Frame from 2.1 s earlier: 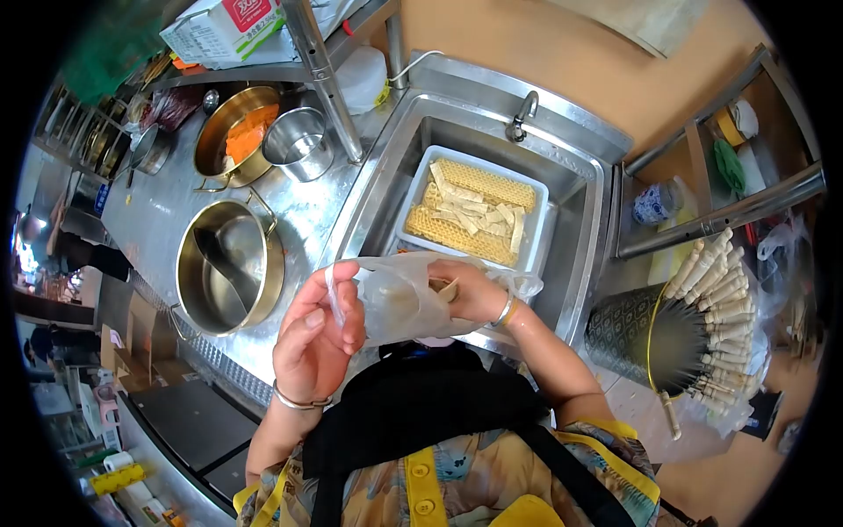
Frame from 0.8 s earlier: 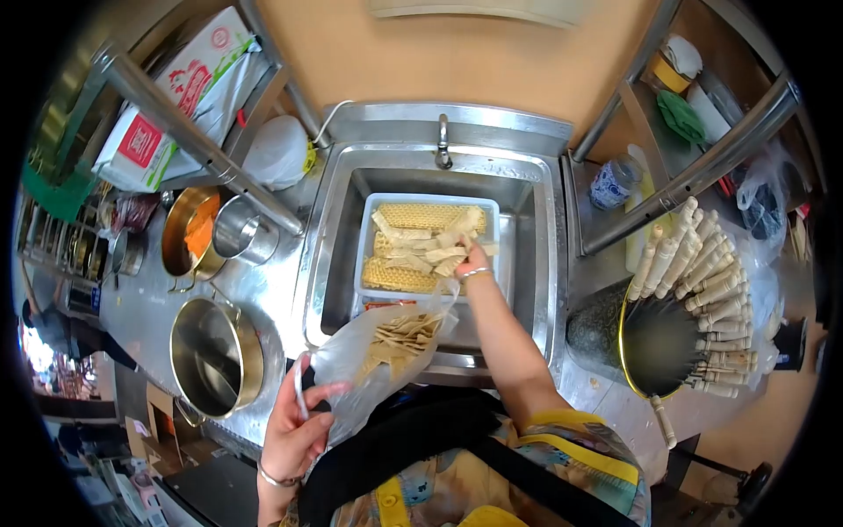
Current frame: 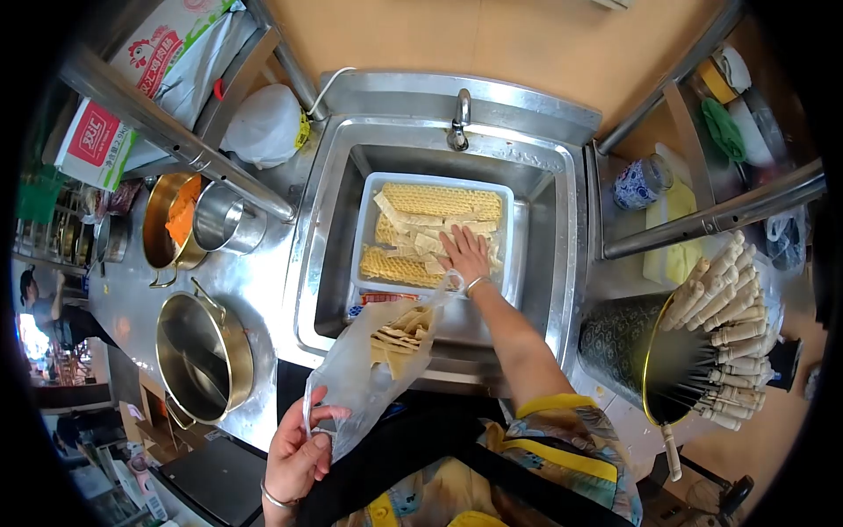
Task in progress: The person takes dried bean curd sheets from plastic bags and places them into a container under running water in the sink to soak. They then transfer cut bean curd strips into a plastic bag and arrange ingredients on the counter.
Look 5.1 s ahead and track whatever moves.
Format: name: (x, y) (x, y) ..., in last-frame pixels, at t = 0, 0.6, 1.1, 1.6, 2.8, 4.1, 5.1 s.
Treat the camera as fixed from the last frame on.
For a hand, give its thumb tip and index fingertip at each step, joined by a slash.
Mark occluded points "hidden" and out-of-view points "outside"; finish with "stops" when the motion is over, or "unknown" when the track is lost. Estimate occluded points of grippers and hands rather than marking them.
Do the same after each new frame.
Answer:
clear plastic bag of bean curd strips: (379, 356) (379, 357) (371, 347) (372, 352) (311, 441) (317, 436) (344, 364)
handful of dried bean curd strips: hidden hidden hidden hidden (345, 369) (380, 353) (420, 241)
left hand: (324, 436)/(319, 391) (328, 437)/(325, 400) (323, 433)/(325, 399) (317, 431)/(318, 391) (299, 505)/(256, 433) (274, 471)/(243, 398) (283, 428)/(274, 378)
right hand: (442, 258)/(444, 234) (426, 252)/(430, 229) (386, 246)/(383, 223) (413, 233)/(417, 210) (345, 354)/(340, 348) (408, 381)/(394, 354) (440, 244)/(442, 215)

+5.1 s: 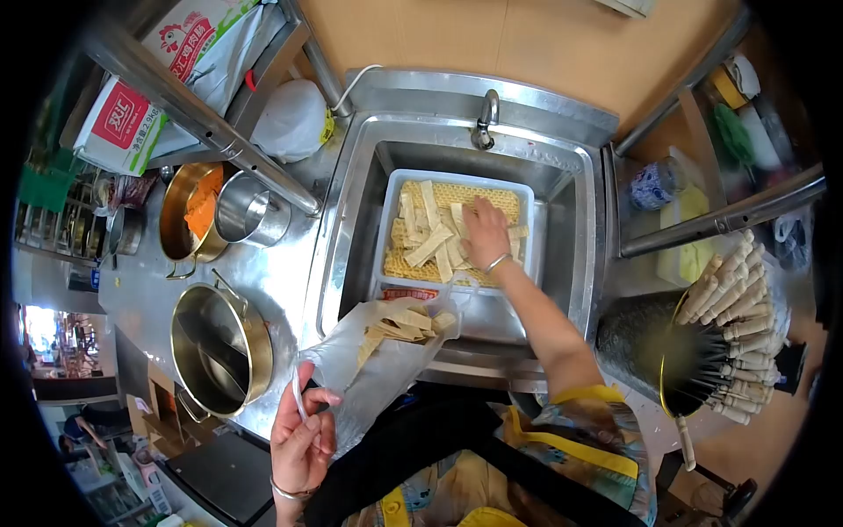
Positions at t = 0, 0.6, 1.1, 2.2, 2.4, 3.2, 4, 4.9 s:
clear plastic bag of bean curd strips: (379, 353) (389, 340) (396, 337) (401, 344) (395, 345) (384, 343) (394, 360) (330, 456)
left hand: (316, 417)/(306, 368) (322, 414)/(318, 374) (328, 417)/(324, 381) (333, 420)/(330, 388) (327, 426)/(324, 397) (327, 433)/(328, 400) (326, 437)/(321, 398) (260, 460)/(259, 432)
right hand: (464, 240)/(467, 212) (422, 256)/(420, 238) (421, 228)/(427, 206) (471, 233)/(482, 218) (451, 224)/(461, 201) (400, 265)/(392, 246) (471, 236)/(483, 215) (465, 448)/(463, 442)

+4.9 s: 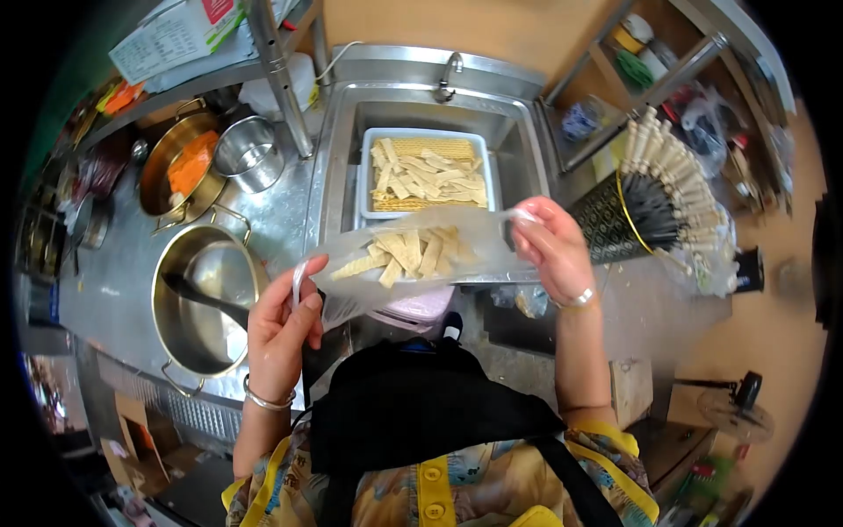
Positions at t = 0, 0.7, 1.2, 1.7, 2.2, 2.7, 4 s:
clear plastic bag of bean curd strips: (408, 257) (566, 411) (652, 448) (673, 467) (719, 389) (752, 352) (763, 210)
left hand: (318, 304)/(319, 263) (512, 408)/(537, 380) (654, 443)/(663, 394) (691, 450)/(678, 453) (739, 389)/(730, 397) (759, 334)/(762, 334) (722, 299)/(717, 292)
right hand: (521, 216)/(518, 211) (624, 399)/(624, 378) (656, 464)/(667, 455) (685, 453)/(694, 442) (717, 392)/(722, 383) (759, 335)/(752, 339) (774, 204)/(774, 202)

